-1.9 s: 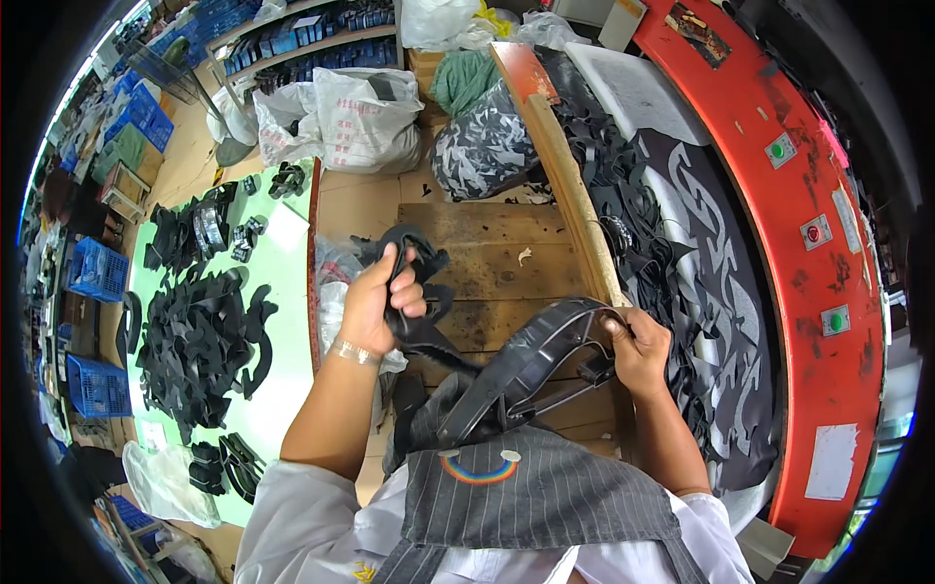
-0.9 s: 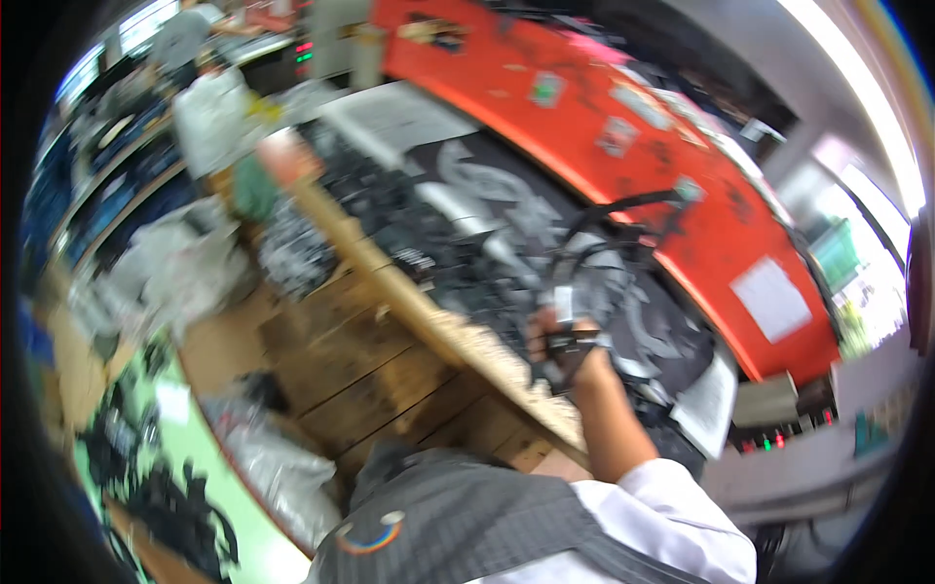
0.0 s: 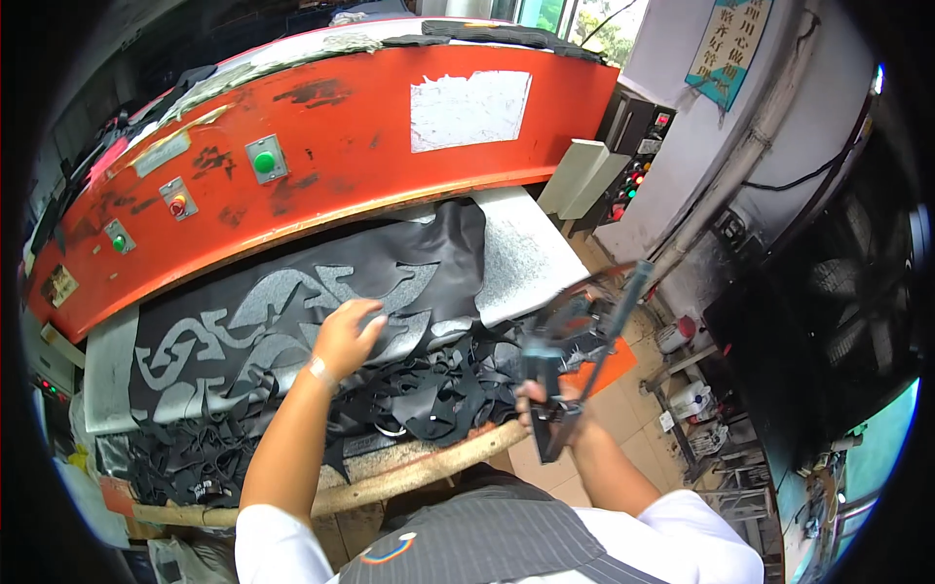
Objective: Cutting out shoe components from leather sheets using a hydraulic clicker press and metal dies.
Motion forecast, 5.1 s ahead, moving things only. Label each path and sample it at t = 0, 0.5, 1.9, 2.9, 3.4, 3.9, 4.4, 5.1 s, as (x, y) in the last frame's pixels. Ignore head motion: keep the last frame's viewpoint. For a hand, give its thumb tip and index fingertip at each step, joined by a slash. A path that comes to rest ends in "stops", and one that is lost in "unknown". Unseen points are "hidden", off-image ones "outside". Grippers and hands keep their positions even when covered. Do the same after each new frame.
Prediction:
large arched metal cutting die: (577, 350) (546, 262) (413, 243) (411, 257) (411, 259) (412, 239) (413, 243) (421, 261)
black leather sheet with cutouts: (321, 299) (336, 304) (356, 344) stops
left hand: (381, 322)/(378, 307) (550, 290)/(541, 271) (337, 298)/(332, 290) (347, 295)/(343, 283) (349, 295)/(348, 283) (332, 293)/(332, 285) (333, 294)/(332, 284) (173, 344)/(161, 335)
right hand: (527, 388)/(521, 393) (584, 270)/(578, 270) (482, 293)/(465, 247) (508, 305)/(491, 255) (508, 303)/(488, 256) (490, 298)/(466, 253) (489, 299)/(468, 256) (422, 311)/(422, 263)

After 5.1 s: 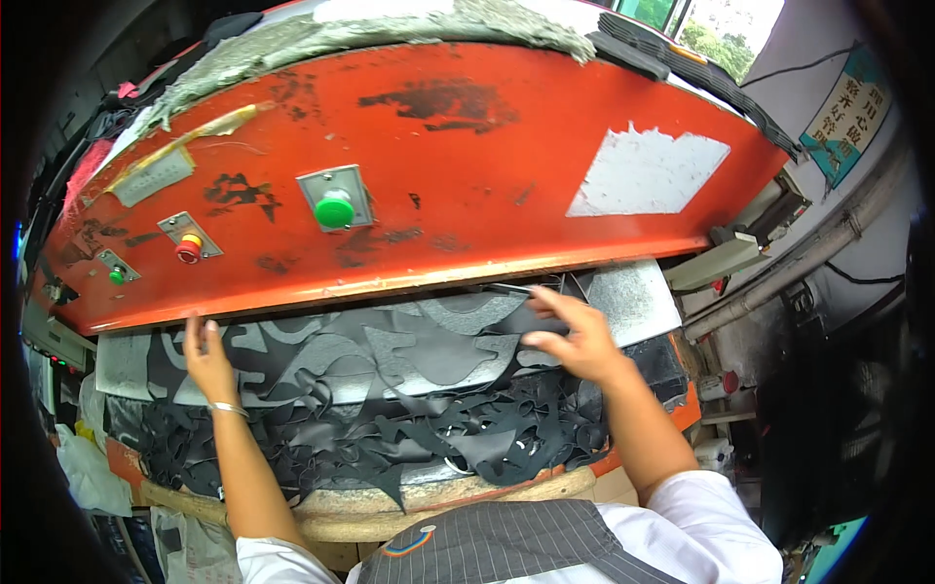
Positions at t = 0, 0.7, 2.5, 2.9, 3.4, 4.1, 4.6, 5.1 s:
large arched metal cutting die: (533, 288) hidden (624, 373) (545, 457) (460, 583) (349, 508) (372, 479) (372, 479)
black cut leather piece: hidden hidden (627, 374) (569, 468) outside outside outside hidden
small curved metal cutting die: hidden hidden hidden (256, 520) (256, 520) (256, 520) (249, 511) (204, 426)
sliding press table with white cutting board: (394, 401) (398, 426) (382, 387) stops
left hand: (207, 324)/(194, 311) (337, 495)/(335, 492) (560, 368)/(549, 300) (557, 452)/(535, 404) (454, 559)/(414, 543) outside outside (177, 484)/(175, 477)
right hand: (526, 344)/(534, 290) (434, 513)/(440, 488) (659, 409)/(657, 353) (586, 506)/(559, 424) outside (369, 529)/(334, 501) (274, 519)/(267, 505) (215, 421)/(214, 416)

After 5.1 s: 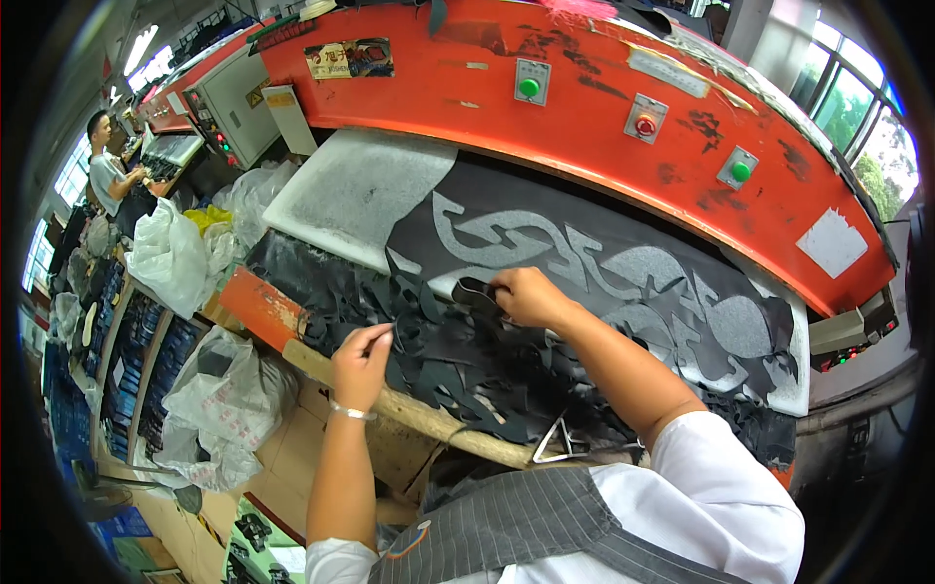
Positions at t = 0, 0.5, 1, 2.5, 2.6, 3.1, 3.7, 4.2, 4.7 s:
small curved metal cutting die: (476, 293) (438, 253) (436, 250) (432, 246) (436, 248) (415, 226) (416, 224) hidden hidden
sliding press table with white cutting board: (526, 321) (526, 321) (526, 321) (474, 335) (476, 332) (478, 327) (478, 327) (478, 327) (467, 345)
left hand: (388, 338)/(386, 328) (421, 260)/(421, 248) (416, 256)/(414, 243) (373, 372)/(365, 376) (372, 371)/(366, 373) (402, 244)/(399, 232) (399, 215)/(396, 205) (533, 191)/(516, 205) (366, 385)/(364, 383)
right hand: (500, 296)/(490, 290) (448, 273)/(452, 239) (451, 274)/(450, 238) (444, 263)/(465, 241) (442, 261)/(461, 240) (427, 241)/(429, 212) (501, 215)/(538, 178) (800, 277)/(809, 303) (596, 251)/(613, 237)

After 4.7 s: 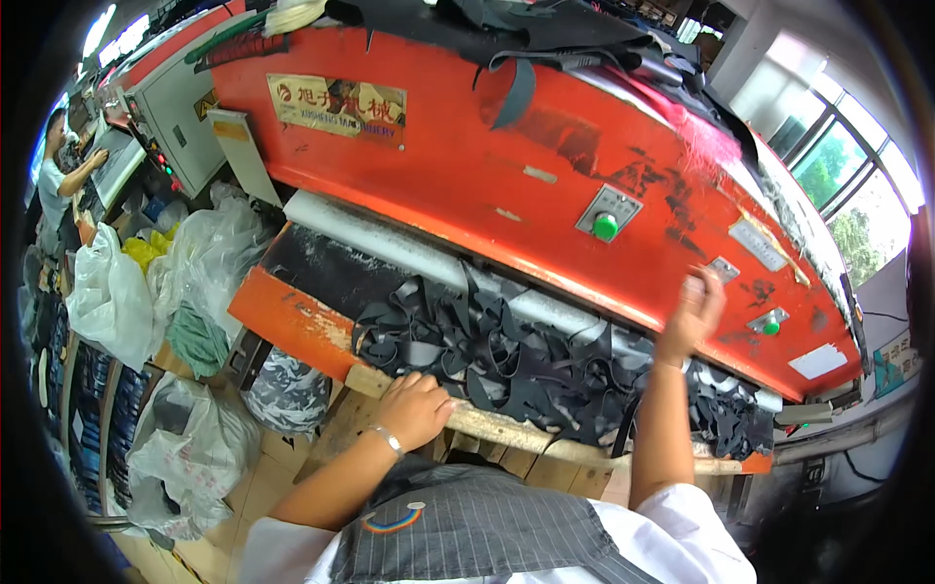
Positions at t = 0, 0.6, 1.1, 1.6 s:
small curved metal cutting die: hidden (495, 252) (491, 232) (487, 231)
sliding press table with white cutting board: (504, 358) (510, 330) stops
left hand: (453, 410)/(445, 407) (467, 282)/(473, 268) (461, 265)/(462, 229) (448, 253)/(454, 219)
right hand: (688, 280)/(698, 269) (502, 269)/(515, 245) (501, 246)/(508, 225) (531, 245)/(559, 204)

